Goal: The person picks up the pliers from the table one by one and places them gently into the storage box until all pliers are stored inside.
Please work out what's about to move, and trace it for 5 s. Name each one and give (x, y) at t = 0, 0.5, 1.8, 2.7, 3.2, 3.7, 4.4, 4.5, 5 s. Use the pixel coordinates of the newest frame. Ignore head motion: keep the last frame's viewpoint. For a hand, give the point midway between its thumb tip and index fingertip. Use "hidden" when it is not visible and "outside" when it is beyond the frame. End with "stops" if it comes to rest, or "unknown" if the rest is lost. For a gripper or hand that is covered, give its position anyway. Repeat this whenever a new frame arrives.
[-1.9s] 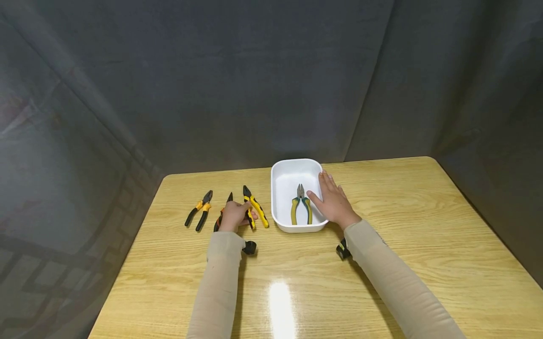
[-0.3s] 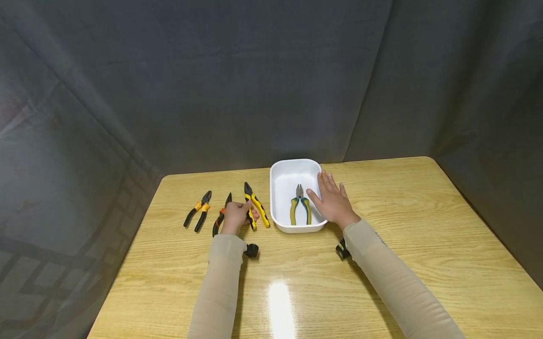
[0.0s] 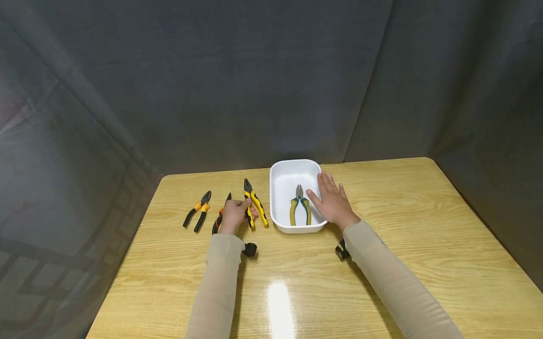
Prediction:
yellow and black combination pliers: (251, 196) (251, 192) (257, 180) (269, 181) (275, 182) (281, 183) (283, 185) stops
left hand: (254, 203) (253, 200) (258, 189) (270, 188) (276, 190) (282, 191) (285, 195) stops

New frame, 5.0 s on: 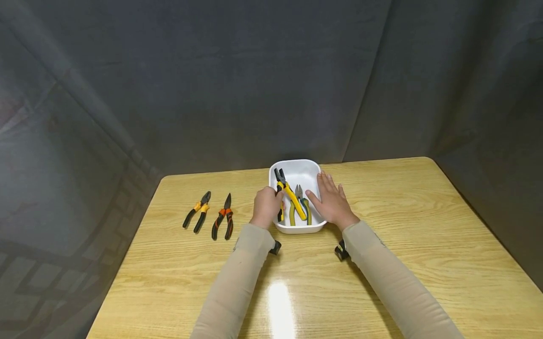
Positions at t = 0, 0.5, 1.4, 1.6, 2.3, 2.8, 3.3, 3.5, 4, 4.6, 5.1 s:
left hand: (284, 197) (284, 198) (286, 205) (287, 203) (291, 204) (291, 206) (289, 204) (290, 203) (292, 201) stops

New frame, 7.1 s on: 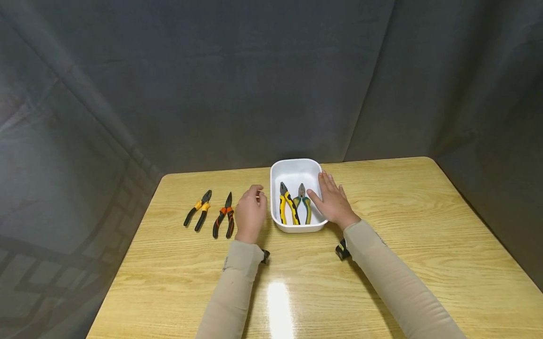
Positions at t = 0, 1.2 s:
left hand: (265, 191) (243, 194)

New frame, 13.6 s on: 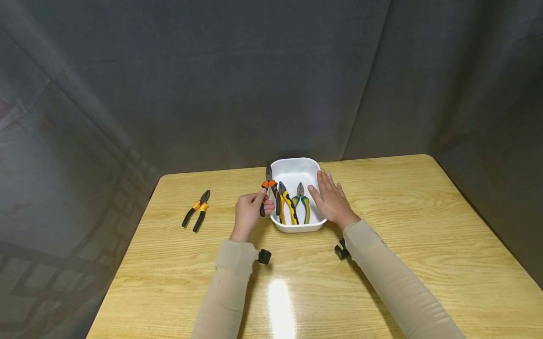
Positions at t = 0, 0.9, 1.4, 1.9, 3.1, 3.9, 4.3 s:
orange and black needle-nose pliers: (269, 186) (279, 184) (285, 184) (290, 185) (302, 189) (306, 192) (307, 194)
left hand: (269, 195) (279, 194) (286, 194) (292, 196) (305, 200) (308, 201) (309, 203)

